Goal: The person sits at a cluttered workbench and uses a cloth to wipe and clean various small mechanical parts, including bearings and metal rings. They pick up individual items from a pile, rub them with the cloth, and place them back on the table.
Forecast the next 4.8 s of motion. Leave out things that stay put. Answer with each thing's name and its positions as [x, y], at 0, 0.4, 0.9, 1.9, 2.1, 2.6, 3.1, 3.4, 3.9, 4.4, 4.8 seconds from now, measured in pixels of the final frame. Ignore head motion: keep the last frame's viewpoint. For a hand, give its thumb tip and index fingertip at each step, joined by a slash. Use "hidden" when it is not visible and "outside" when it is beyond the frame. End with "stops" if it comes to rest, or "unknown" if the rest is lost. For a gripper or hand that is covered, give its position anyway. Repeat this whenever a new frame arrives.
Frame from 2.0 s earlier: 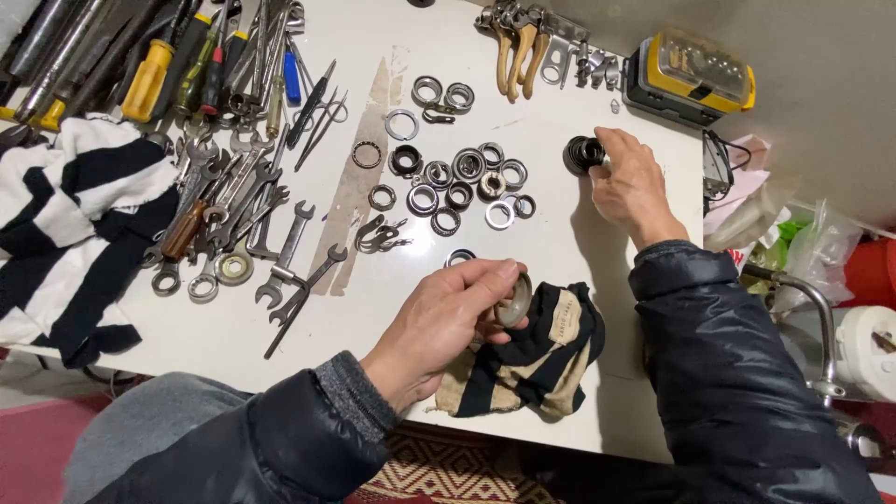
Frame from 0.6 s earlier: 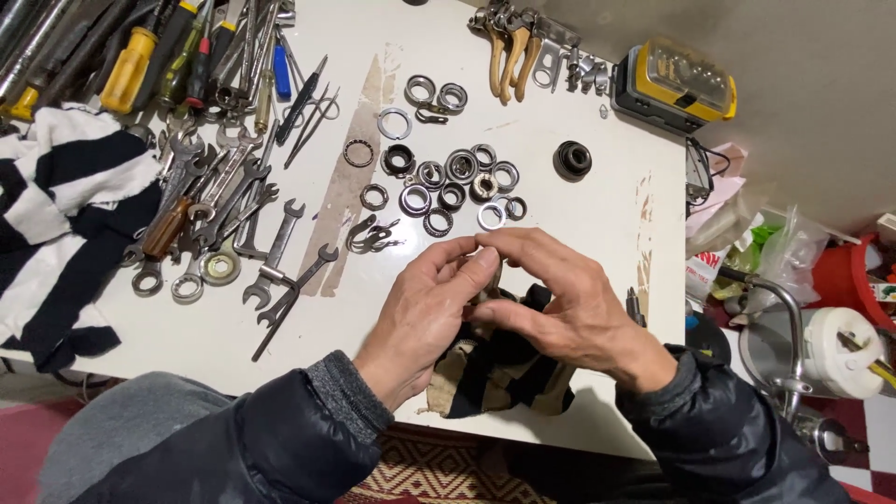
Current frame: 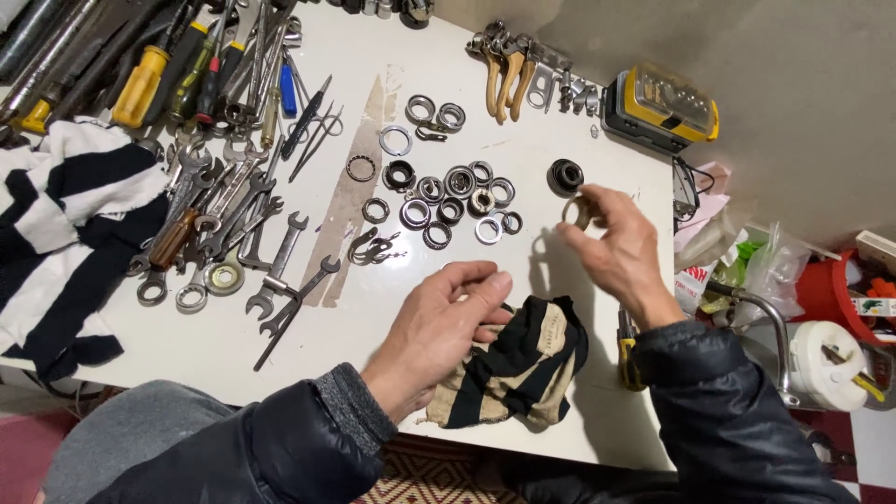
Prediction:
tan metal bearing cup: [575, 214] [542, 162] [532, 154] stops
small black metal ring: [568, 174] hidden hidden [573, 175] [572, 175] [590, 195] [575, 184] [572, 179] [584, 167] [557, 219] [559, 219]
dark threaded bearing race: [567, 175] hidden hidden [571, 177] [570, 177] [587, 199] stops
left hand: [502, 273]/[484, 273] [516, 294]/[515, 286] [523, 303]/[525, 302] [529, 314]/[530, 314] [530, 314]/[531, 314] [534, 320]/[531, 320] [535, 322]/[532, 321] [536, 324]/[532, 326] [535, 326]/[531, 325] stops
right hand: [564, 232]/[584, 194] [534, 182]/[548, 144] [545, 193]/[556, 133] [561, 184]/[578, 172] [563, 181]/[578, 173] [574, 203]/[600, 182] [571, 187]/[568, 183] [570, 187]/[566, 188] [585, 177]/[585, 177] [555, 230]/[561, 222] [545, 187]/[545, 181]

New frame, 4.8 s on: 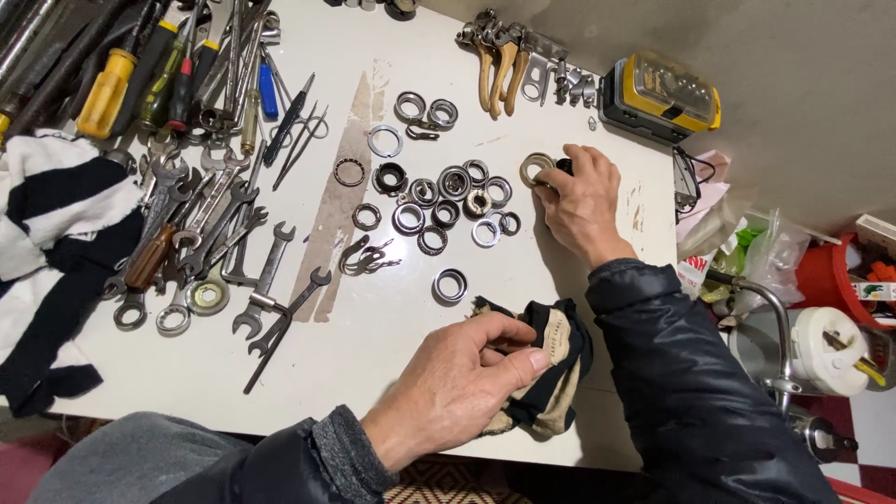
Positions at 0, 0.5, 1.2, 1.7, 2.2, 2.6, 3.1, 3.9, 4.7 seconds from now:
small black metal ring: [557, 220] [559, 221] [559, 221] [559, 221] [559, 221] [559, 221] [561, 216] [572, 165] [576, 168]
dark threaded bearing race: [585, 198] [585, 198] [585, 198] [595, 191] [584, 166] [567, 168] stops
black and beige striped cloth: [543, 378] [543, 378] [543, 378] [543, 378] [543, 378] [543, 378] [543, 378] [531, 353] [531, 351]
left hand: [542, 354]/[534, 344] [544, 366]/[540, 355] [550, 375]/[542, 362] [548, 383]/[542, 368] [547, 385]/[539, 374] [548, 385]/[535, 372] [553, 395]/[537, 376] [548, 404]/[532, 378] [547, 412]/[526, 379]
right hand: [542, 186]/[541, 179] [572, 191]/[569, 181] [587, 201]/[612, 171] [585, 196]/[597, 185] [579, 174]/[589, 158] [582, 180]/[587, 169] [560, 228]/[564, 219] [560, 172]/[570, 148] [552, 183]/[577, 146]

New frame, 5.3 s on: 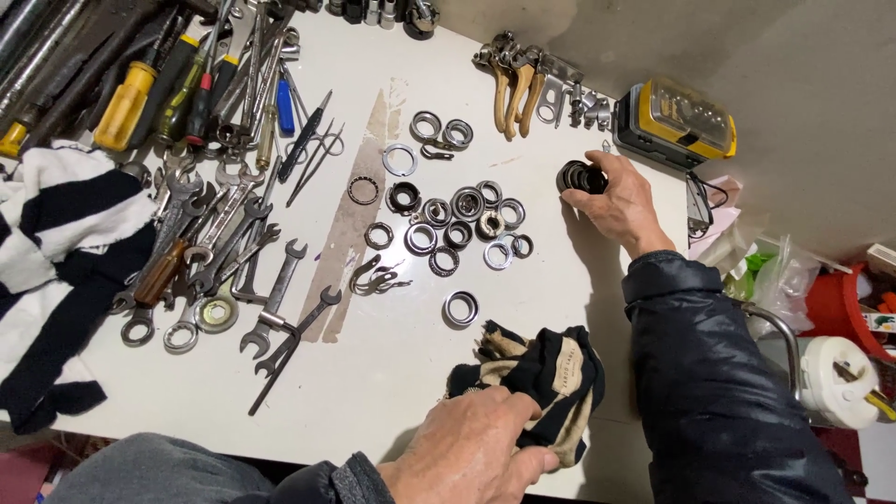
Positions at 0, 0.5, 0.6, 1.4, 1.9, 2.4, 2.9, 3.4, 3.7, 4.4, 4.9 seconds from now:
tan metal bearing cup: [570, 181] [564, 162] [565, 160] [568, 159] [568, 156] [569, 153] [570, 152] [577, 159] stops
large black bearing cup: [574, 178] [569, 159] [569, 157] [572, 156] [572, 153] [573, 152] [574, 151] [581, 156] stops
small black metal ring: [592, 179] [588, 160] [589, 159] [590, 155] stops
dark threaded bearing race: [582, 178] [578, 158] [579, 157] [581, 154] [582, 153] stops
black and beige striped cloth: [543, 381] [542, 382] [541, 381] [540, 386] [540, 386] [540, 386] [540, 386] [540, 386] [537, 386] [553, 376] [607, 373]
left hand: [558, 456]/[534, 416] [548, 457]/[523, 421] [546, 457]/[521, 426] [546, 460]/[509, 434] [516, 443]/[501, 435] [524, 448]/[499, 440] [515, 448]/[498, 441] [532, 479]/[504, 443] [536, 477]/[507, 444] [548, 418]/[546, 430] [552, 414]/[534, 364]
right hand: [567, 192]/[589, 154] [560, 173]/[603, 137] [556, 171]/[605, 140] [576, 155]/[596, 146] [565, 165]/[603, 138] [564, 163]/[604, 137] [562, 160]/[607, 131] [588, 212]/[607, 183] [556, 386]/[556, 307] [581, 400]/[563, 364] [677, 365]/[659, 338]

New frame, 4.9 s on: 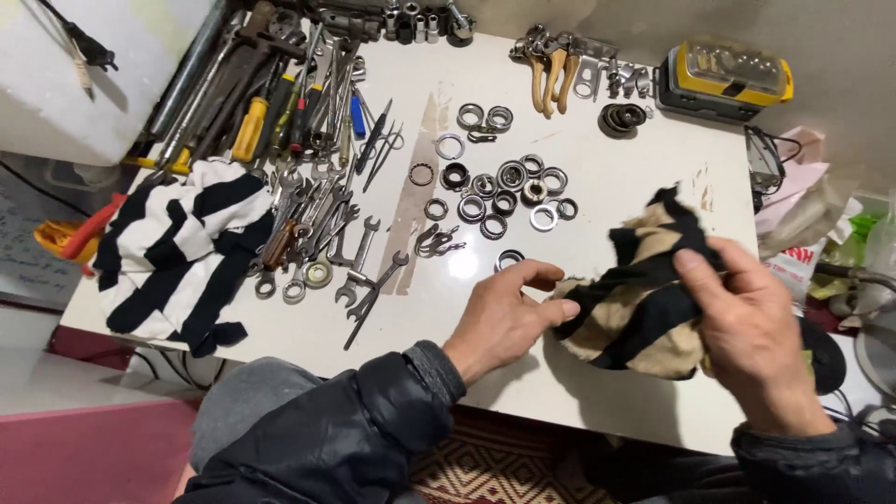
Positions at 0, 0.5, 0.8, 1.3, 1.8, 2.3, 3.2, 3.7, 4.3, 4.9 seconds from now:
black and beige striped cloth: [641, 297] [638, 319] [625, 335] [624, 339] [631, 340] [627, 334] [628, 343] [632, 317] [620, 330] [642, 305]
curved metal clamp: [482, 136] [482, 136] [482, 136] [482, 136] [482, 136] [484, 133] [461, 279] stops
curved metal clamp: [427, 241] [427, 241] [427, 241] hidden hidden hidden hidden hidden [544, 280] [574, 321]
left hand: [571, 307]/[561, 280] [497, 275]/[474, 269] [490, 284]/[474, 271] [457, 172]/[445, 180] [468, 146]/[466, 136] [473, 134]/[466, 135] [457, 275]/[438, 275] [432, 244]/[422, 245] [548, 289]/[555, 298] [601, 304]/[598, 311]
right hand: [685, 257]/[672, 241] [646, 308]/[643, 278] [623, 325]/[623, 293] [627, 335]/[626, 285] [634, 327]/[630, 274] [627, 325]/[620, 271] [627, 340]/[624, 285] [657, 298]/[649, 289] [612, 338]/[617, 266] [591, 344]/[584, 343]

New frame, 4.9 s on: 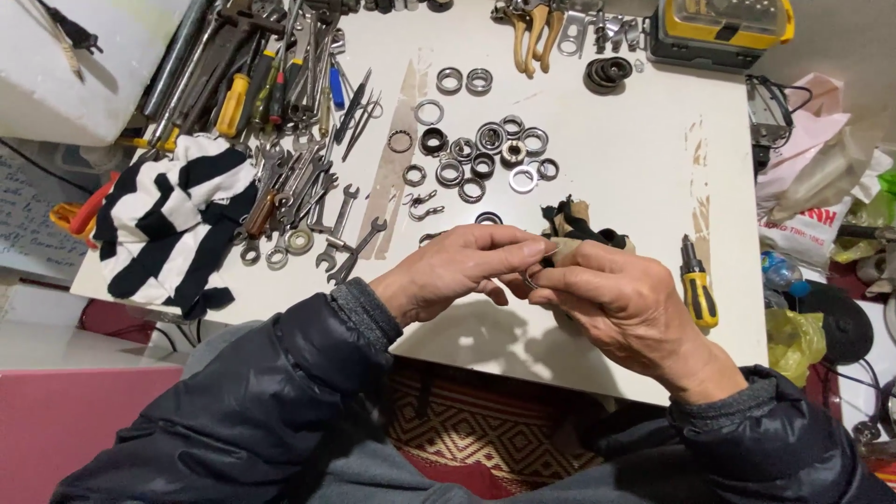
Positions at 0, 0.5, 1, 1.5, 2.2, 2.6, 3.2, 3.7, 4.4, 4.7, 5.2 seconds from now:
black and beige striped cloth: [585, 245] [580, 239] [570, 238] [567, 242] [557, 253] [557, 253] [557, 253] [560, 249] [531, 259] [531, 248] [547, 260]
curved metal clamp: [533, 272] [531, 281] [522, 283] [514, 285] [506, 241] [523, 254] [509, 245] [496, 238] [508, 263] [528, 283] [527, 276]
left hand: [544, 246]/[553, 258] [556, 256]/[564, 257] [550, 251]/[548, 258] [523, 264]/[543, 251] [488, 244]/[498, 254] [505, 262]/[508, 269] [491, 234]/[502, 252] [475, 221]/[502, 244] [493, 242]/[507, 257] [515, 251]/[525, 280] [521, 258]/[524, 267]
right hand: [531, 284]/[527, 284] [532, 288]/[536, 287] [526, 287]/[538, 293] [540, 297]/[535, 299] [551, 260]/[541, 238] [551, 259]/[533, 252] [550, 254]/[538, 252] [569, 296]/[570, 260] [561, 253]/[548, 236] [545, 276]/[532, 255] [576, 251]/[570, 233]

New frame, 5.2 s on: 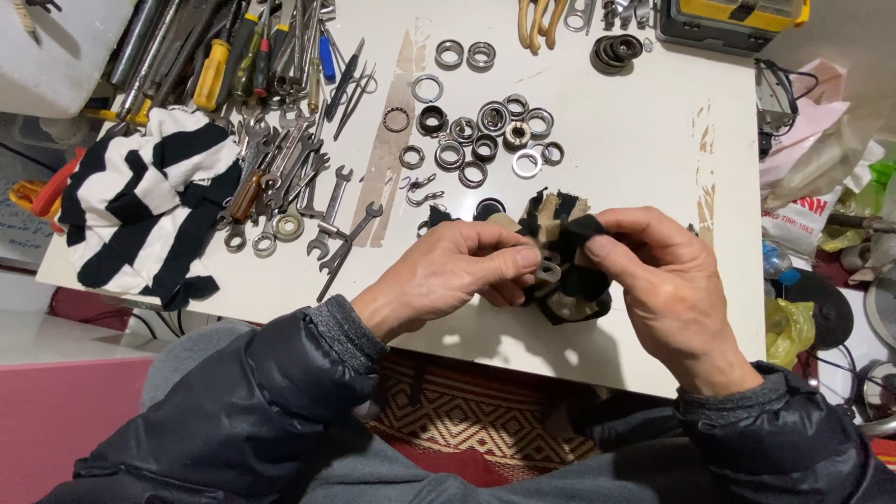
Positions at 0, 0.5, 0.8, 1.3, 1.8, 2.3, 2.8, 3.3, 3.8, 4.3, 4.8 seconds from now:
black and beige striped cloth: [563, 252] [540, 232] [543, 231] [547, 229] [546, 228] [545, 225] [522, 229] [521, 236] [533, 237] [536, 237] [540, 235]
curved metal clamp: [545, 269] [547, 277] [543, 271] [541, 268] [544, 257] [541, 257] [543, 280] [542, 295] [534, 281] [531, 284] [538, 289]
left hand: [541, 252]/[538, 258] [555, 267]/[544, 271] [551, 264]/[544, 265] [556, 266]/[553, 245] [549, 244]/[553, 240] [544, 246]/[541, 228] [550, 259]/[552, 243] [551, 273]/[553, 292] [546, 283]/[545, 254] [547, 282]/[537, 259] [544, 262]/[554, 275]
right hand: [595, 243]/[589, 223] [547, 276]/[540, 260] [544, 270]/[546, 248] [554, 272]/[554, 259] [562, 262]/[562, 249] [565, 276]/[559, 262] [558, 277]/[554, 266] [573, 266]/[554, 282] [550, 278]/[563, 282] [553, 279]/[560, 283] [560, 278]/[564, 270]

